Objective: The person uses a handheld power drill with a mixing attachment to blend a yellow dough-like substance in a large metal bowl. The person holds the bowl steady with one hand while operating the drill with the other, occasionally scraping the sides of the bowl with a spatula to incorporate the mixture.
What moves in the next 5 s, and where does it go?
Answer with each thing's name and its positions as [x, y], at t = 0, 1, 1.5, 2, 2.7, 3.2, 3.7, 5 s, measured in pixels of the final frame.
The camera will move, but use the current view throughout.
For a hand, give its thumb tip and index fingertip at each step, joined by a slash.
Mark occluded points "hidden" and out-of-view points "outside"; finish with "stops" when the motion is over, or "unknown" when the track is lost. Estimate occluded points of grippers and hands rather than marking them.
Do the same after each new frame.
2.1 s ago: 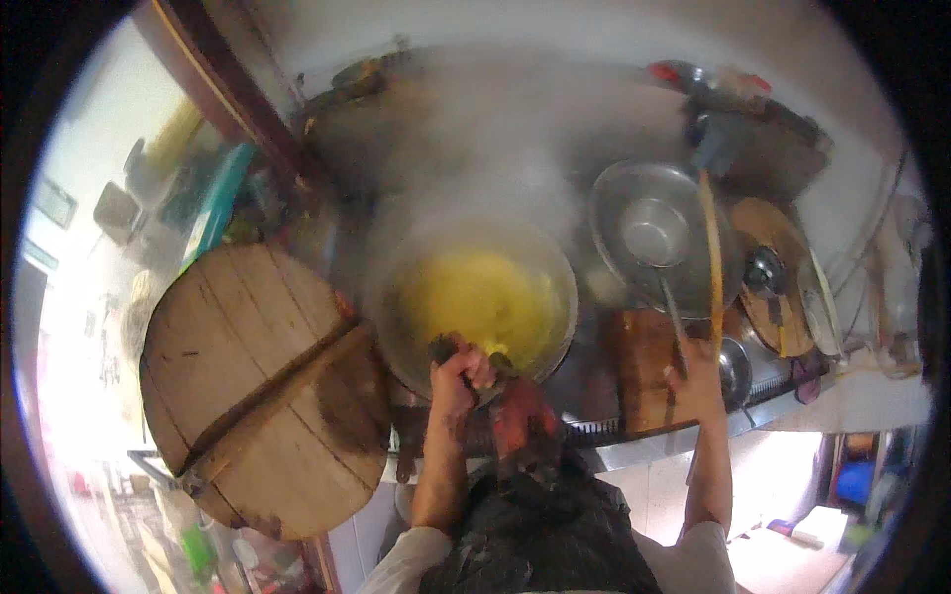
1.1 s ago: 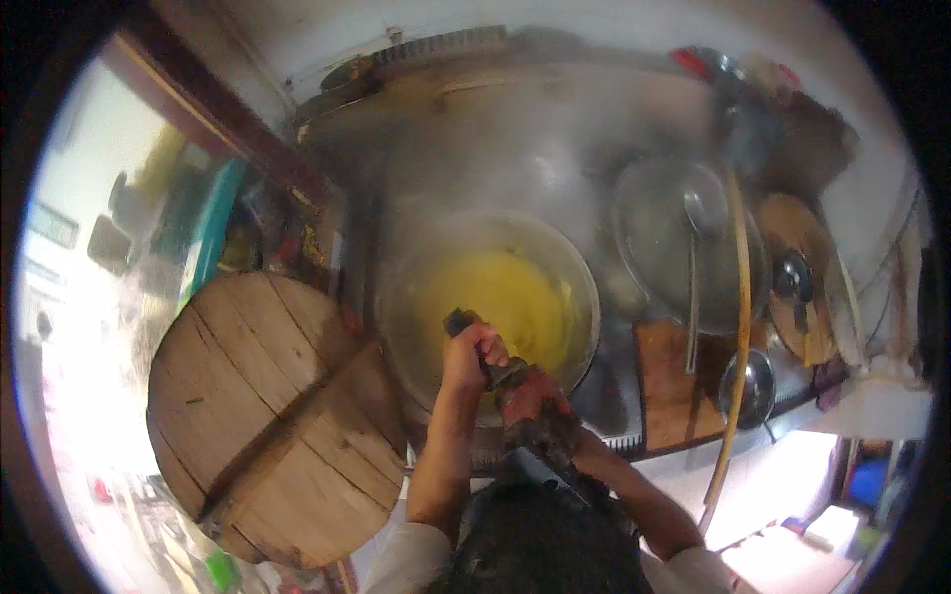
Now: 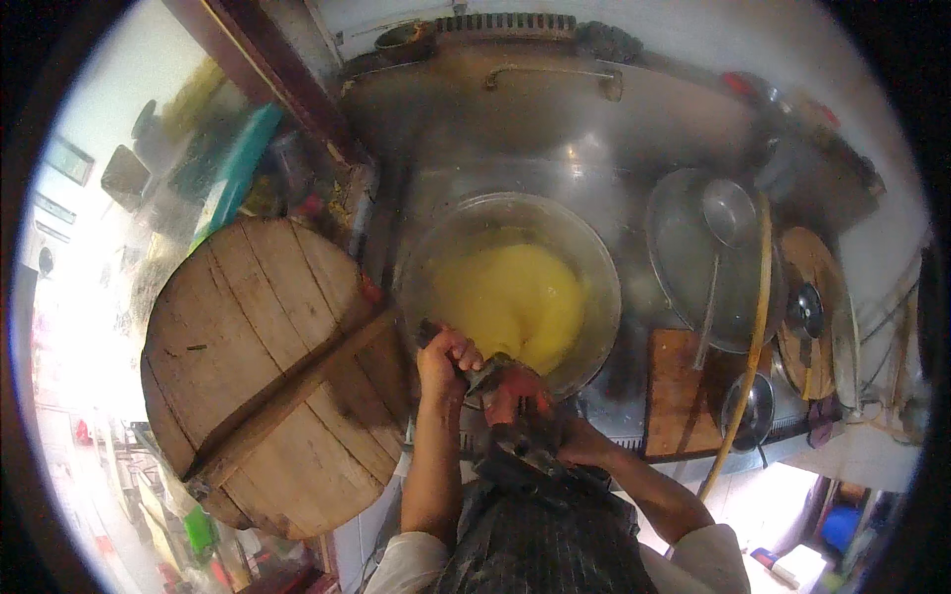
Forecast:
red and black power drill with mixing attachment: [517, 401] [507, 407] [513, 404] [508, 407] [511, 416] [501, 415] [498, 403] [503, 431]
left hand: [454, 334]/[450, 343] [449, 336]/[444, 338] [465, 337]/[462, 348] [460, 337]/[455, 348] [450, 352]/[444, 356] [437, 355]/[429, 361] [434, 343]/[426, 347] [425, 378]/[416, 385]
right hand: [554, 460]/[545, 437] [539, 460]/[538, 447] [536, 455]/[531, 437] [532, 459]/[531, 438] [542, 466]/[540, 433] [538, 459]/[539, 444] [531, 453]/[530, 444] [547, 476]/[542, 457]

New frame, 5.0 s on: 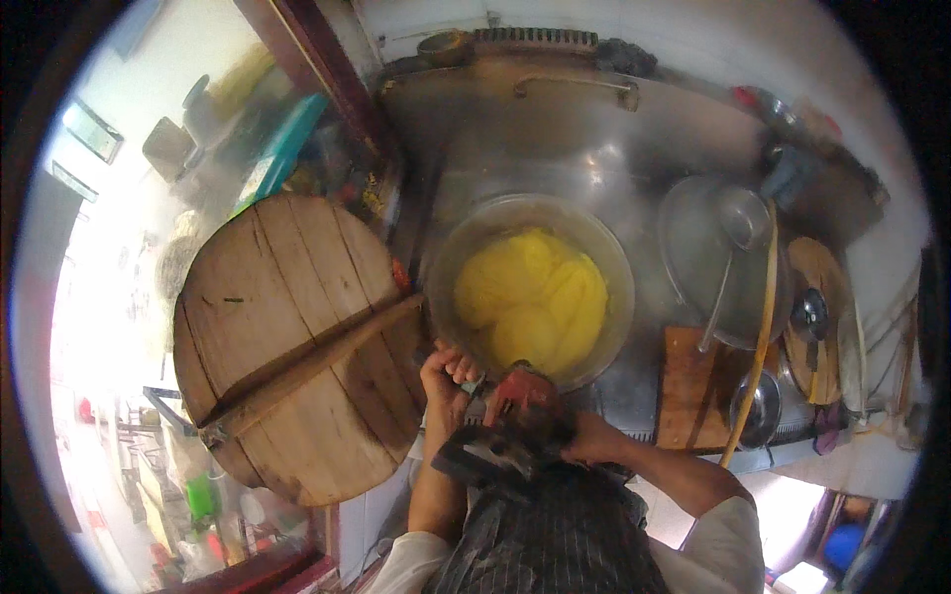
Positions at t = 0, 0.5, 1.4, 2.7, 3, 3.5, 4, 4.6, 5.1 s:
red and black power drill with mixing attachment: [522, 407] [520, 406] [508, 395] [519, 389] [522, 388] [541, 394] [528, 402] [517, 369] [546, 388]
left hand: [450, 351]/[441, 358] [445, 353]/[436, 360] [438, 344]/[430, 346] [452, 332]/[446, 338] [470, 321]/[464, 323] [493, 322]/[490, 334] [470, 338]/[465, 339] [458, 308]/[453, 306] [497, 318]/[491, 330]
right hand: [562, 455]/[557, 438] [557, 454]/[552, 433] [551, 442]/[546, 418] [555, 439]/[548, 415] [553, 442]/[548, 427] [561, 443]/[558, 411] [547, 451]/[544, 421] [540, 413]/[535, 391] [562, 440]/[560, 400]

